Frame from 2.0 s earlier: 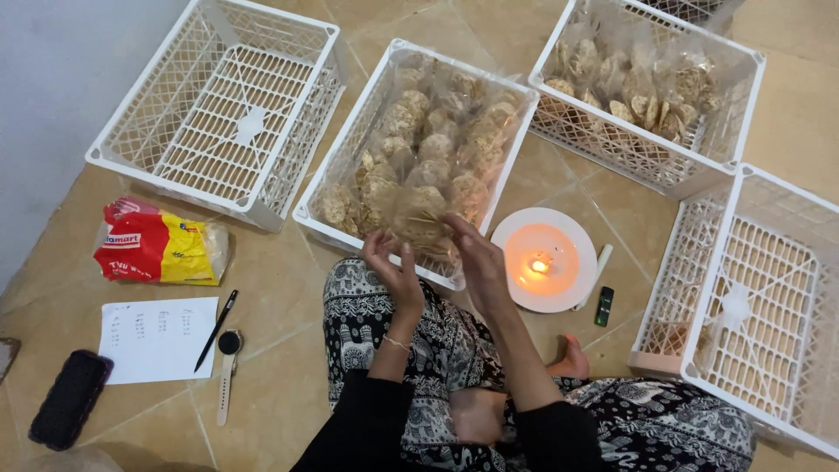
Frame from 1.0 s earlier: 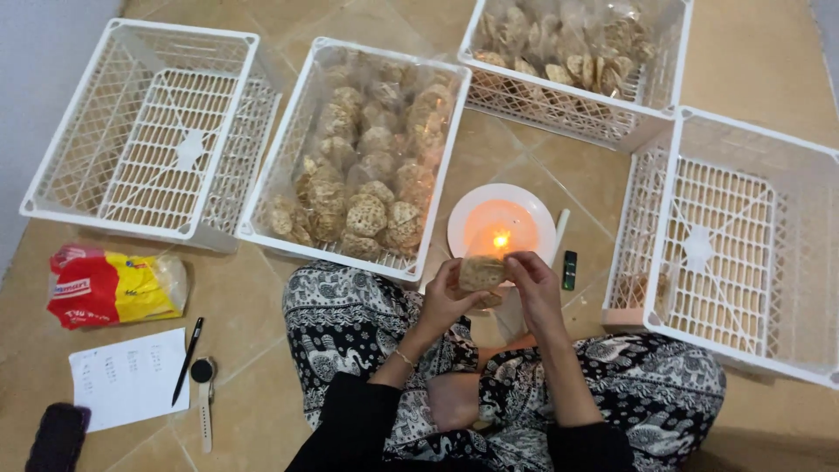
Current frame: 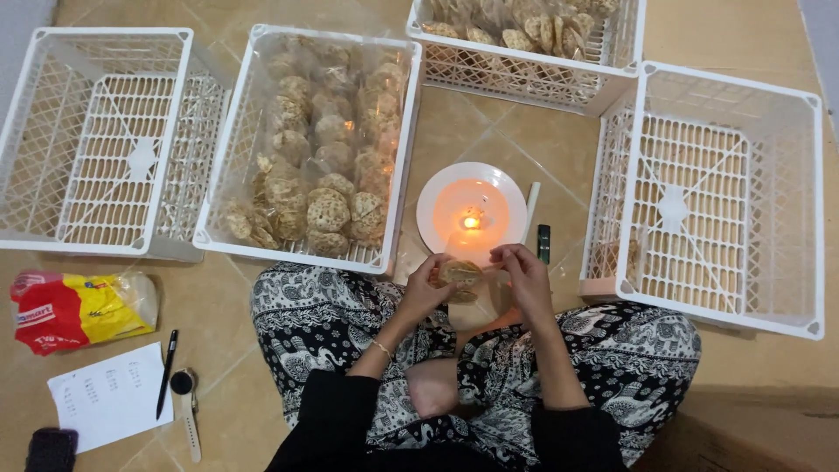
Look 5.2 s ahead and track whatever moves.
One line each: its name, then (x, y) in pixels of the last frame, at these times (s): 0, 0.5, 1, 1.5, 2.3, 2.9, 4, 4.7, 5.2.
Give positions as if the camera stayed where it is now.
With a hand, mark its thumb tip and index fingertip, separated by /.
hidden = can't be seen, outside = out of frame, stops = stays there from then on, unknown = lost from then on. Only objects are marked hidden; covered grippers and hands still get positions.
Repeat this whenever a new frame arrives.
left hand: (470, 290)/(457, 260) (465, 291)/(453, 264) (455, 273)/(449, 260) (449, 261)/(442, 254) (440, 251)/(439, 250) (431, 253)/(424, 245) (438, 264)/(437, 259) (437, 268)/(436, 270) (462, 271)/(462, 268)
right hand: (505, 251)/(492, 253) (480, 261)/(477, 259) (493, 257)/(479, 248) (483, 254)/(478, 250) (490, 252)/(498, 229) (490, 257)/(483, 249) (479, 262)/(479, 257) (465, 279)/(457, 272) (469, 274)/(465, 269)

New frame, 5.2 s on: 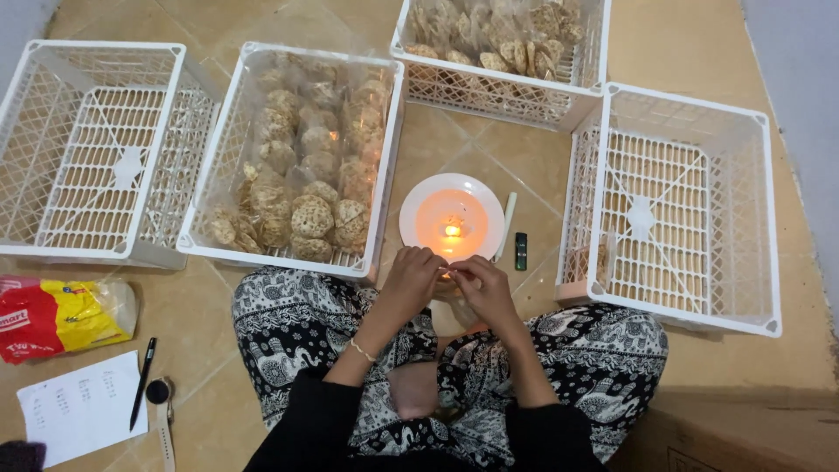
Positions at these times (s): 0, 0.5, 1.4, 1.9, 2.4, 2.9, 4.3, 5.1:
clear plastic bag of round crackers: (446, 281) (459, 281) (453, 275) (463, 274) stops
left hand: (445, 272)/(444, 269) (458, 262)/(451, 270) (446, 252)/(443, 262) (470, 258)/(464, 264) (462, 256)/(465, 263) (463, 254)/(464, 261) (467, 254)/(469, 257) (455, 256)/(457, 263)
right hand: (451, 274)/(447, 269) (474, 259)/(468, 254) (478, 256)/(472, 249) (477, 255)/(473, 250) (480, 259)/(474, 250) (474, 264)/(471, 252) (470, 259)/(473, 240) (475, 258)/(472, 248)

